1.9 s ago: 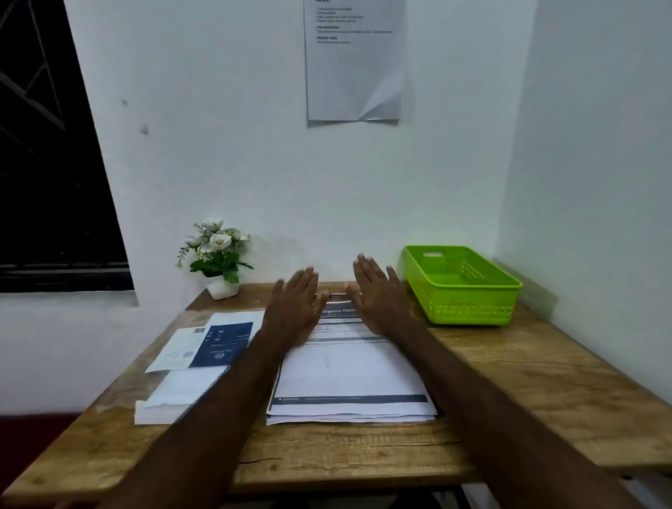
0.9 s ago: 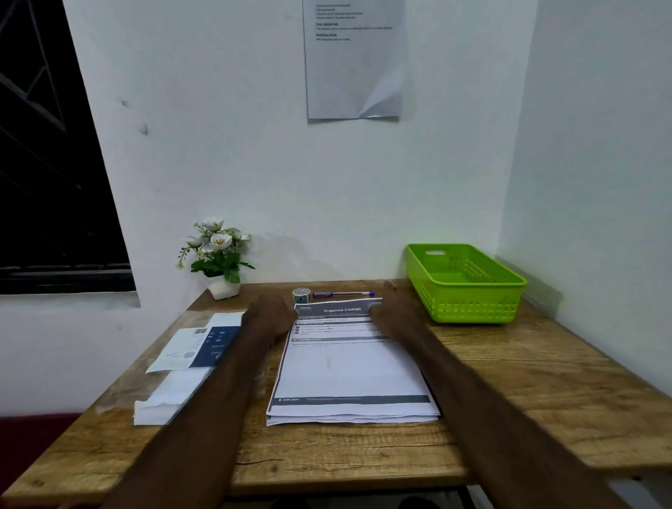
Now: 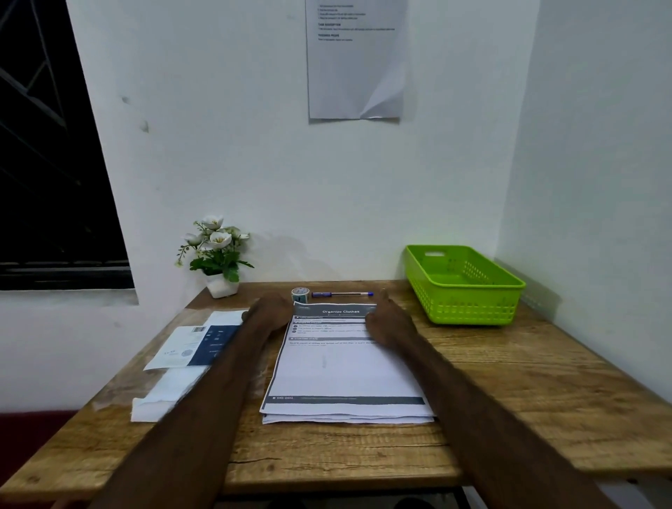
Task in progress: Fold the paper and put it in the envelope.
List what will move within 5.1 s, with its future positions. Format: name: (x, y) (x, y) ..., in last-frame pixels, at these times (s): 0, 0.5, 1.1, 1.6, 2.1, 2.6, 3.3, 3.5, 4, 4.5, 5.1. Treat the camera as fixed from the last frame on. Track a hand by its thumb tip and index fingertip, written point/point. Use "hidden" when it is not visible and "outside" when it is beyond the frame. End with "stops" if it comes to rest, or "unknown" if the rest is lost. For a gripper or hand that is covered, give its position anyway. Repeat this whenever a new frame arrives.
printed paper sheet: (339, 352) (337, 349) (344, 317) (337, 307) (341, 294) (334, 292) (336, 295) (334, 294) stops
left hand: (293, 308)/(288, 317) (298, 310)/(298, 302) (286, 264)/(284, 265) (283, 243)/(278, 246) (308, 272)/(312, 268) (292, 260)/(302, 261) (293, 256)/(304, 257) (292, 260)/(297, 256) (295, 256)/(304, 254) (286, 251)/(296, 255) (285, 249)/(295, 252)
right hand: (375, 317)/(383, 295) (364, 311)/(378, 290) (368, 273)/(390, 258) (367, 251)/(366, 241) (379, 237)/(378, 232) (382, 256)/(372, 236) (396, 272)/(368, 249) (405, 260)/(384, 227) (304, 239)/(306, 238) (326, 238)/(326, 243) (376, 254)/(371, 247)

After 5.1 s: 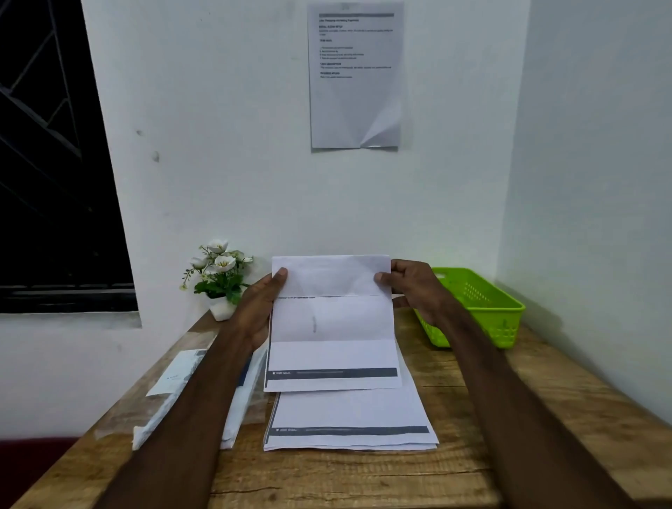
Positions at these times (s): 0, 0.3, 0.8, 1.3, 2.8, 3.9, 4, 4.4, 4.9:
printed paper sheet: (332, 317) (340, 312) (340, 309) (328, 301) (324, 312) (329, 292) (330, 296) (327, 300) (337, 319)
left hand: (288, 273)/(298, 276) (307, 298)/(309, 296) (307, 305)/(311, 305) (283, 285)/(302, 289) (291, 280)/(296, 280) (286, 290)/(302, 293) (284, 287)/(302, 287) (291, 288)/(298, 290) (311, 294)/(318, 298)
right hand: (377, 277)/(371, 270) (385, 273)/(380, 268) (385, 269)/(381, 263) (394, 287)/(371, 266) (343, 277)/(345, 282) (384, 279)/(377, 268) (388, 288)/(377, 273) (396, 297)/(367, 288) (318, 280)/(319, 294)

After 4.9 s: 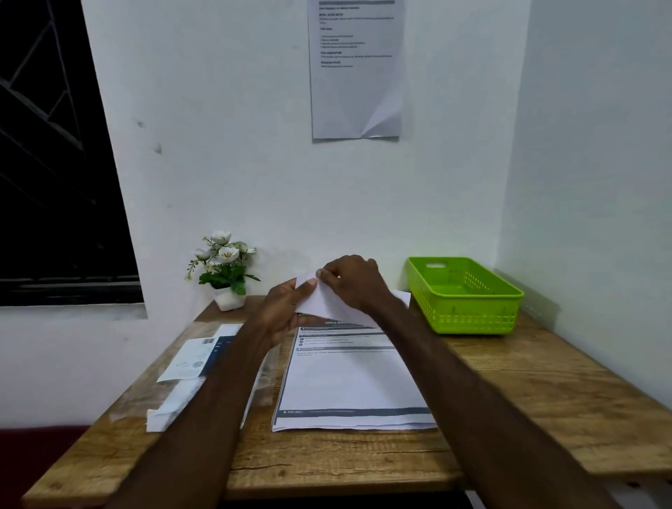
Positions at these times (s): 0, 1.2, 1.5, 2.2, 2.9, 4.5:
printed paper sheet: (341, 305) (337, 342) (342, 346) stops
white envelope: (180, 397) (180, 397) (180, 397) (197, 398) (198, 383) (274, 228)
left hand: (315, 283)/(322, 287) (287, 326)/(273, 317) (288, 313)/(269, 311) (240, 304)/(234, 306) (243, 302)/(233, 309) (250, 303)/(264, 327)
right hand: (322, 269)/(323, 283) (384, 327)/(391, 330) (375, 322)/(379, 315) (224, 399)/(227, 399) (233, 361)/(238, 367) (360, 182)/(350, 192)

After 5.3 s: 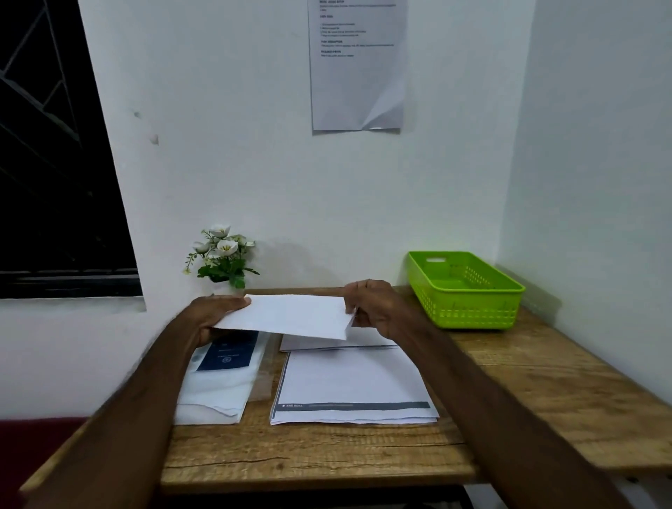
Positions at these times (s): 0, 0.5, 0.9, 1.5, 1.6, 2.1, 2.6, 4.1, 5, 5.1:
printed paper sheet: (340, 342) (340, 342) (340, 342) (340, 342) (340, 342) (361, 339) (358, 334) (368, 273) (369, 307) (370, 305)
white envelope: (286, 316) (283, 319) (281, 332) (266, 331) (266, 330) (265, 330) (263, 330) stops
left hand: (252, 303)/(243, 307) (230, 306)/(227, 288) (299, 315)/(300, 308) (339, 350)/(319, 324) (339, 350)/(320, 324) (338, 349)/(320, 325) (337, 345)/(319, 325) (319, 335)/(312, 344) (316, 321)/(309, 333) (316, 320)/(309, 330)
right hand: (350, 312)/(345, 302) (345, 325)/(341, 318) (345, 330)/(348, 319) (390, 317)/(381, 310) (389, 333)/(386, 314) (375, 343)/(388, 329) (372, 325)/(384, 322) (417, 245)/(410, 254) (414, 267)/(412, 279) (413, 264)/(412, 278)

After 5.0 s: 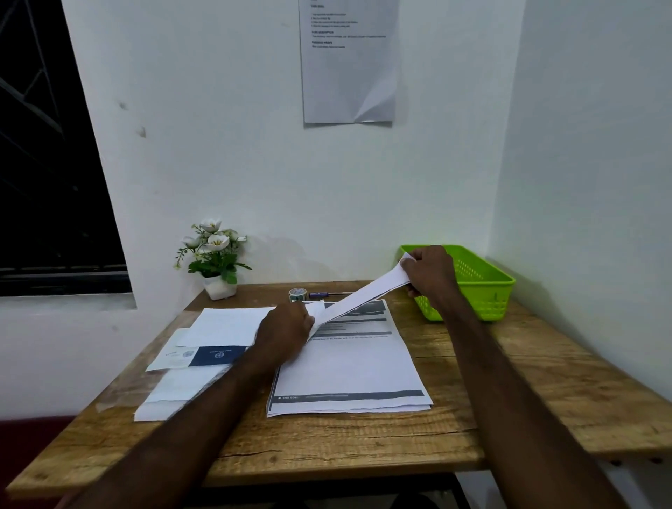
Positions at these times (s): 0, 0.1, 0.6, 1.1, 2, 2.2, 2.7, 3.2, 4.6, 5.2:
printed paper sheet: (360, 297) (360, 295) (352, 294) (337, 295) (333, 307) (332, 308) hidden hidden hidden hidden
white envelope: (250, 325) (251, 325) (250, 322) (245, 314) (253, 305) (258, 304) (273, 309) (274, 317) stops
left hand: (309, 315)/(302, 327) (309, 314)/(302, 325) (305, 308)/(302, 312) (298, 297)/(291, 300) (303, 296)/(296, 300) (309, 298)/(302, 304) (329, 301)/(321, 307) (333, 316)/(324, 322) (332, 338)/(333, 336) (331, 344)/(334, 339)
right hand: (406, 260)/(404, 272) (405, 257)/(404, 272) (395, 259)/(393, 271) (371, 277)/(368, 282) (355, 298)/(354, 299) (347, 299)/(347, 298) (337, 309)/(335, 311) (351, 326)/(358, 336) (340, 323)/(359, 326) (338, 325)/(362, 332)

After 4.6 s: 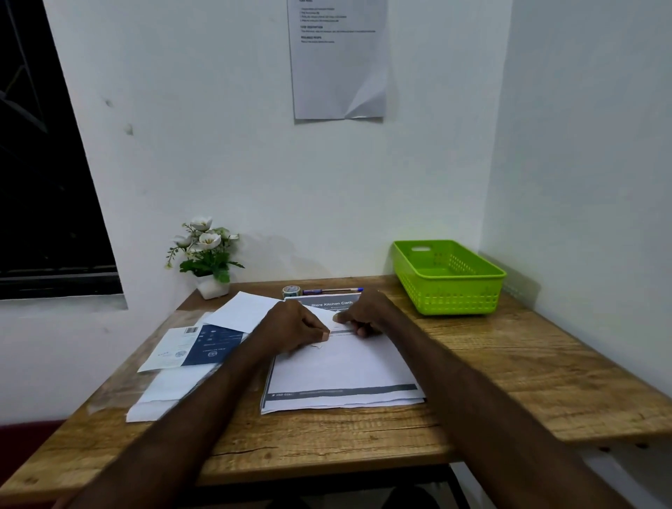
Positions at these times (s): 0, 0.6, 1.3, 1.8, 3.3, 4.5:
white envelope: (265, 315) (265, 315) (264, 316) (263, 317) (234, 297) (340, 340)
left hand: (326, 334)/(327, 332) (325, 340)/(329, 336) (327, 321)/(328, 313) (339, 317)/(328, 312) (296, 249)/(298, 255) (305, 287)/(293, 294)
right hand: (335, 319)/(353, 322) (332, 321)/(356, 328) (334, 315)/(350, 327) (338, 317)/(351, 324) (310, 306)/(313, 312) (356, 278)/(358, 288)

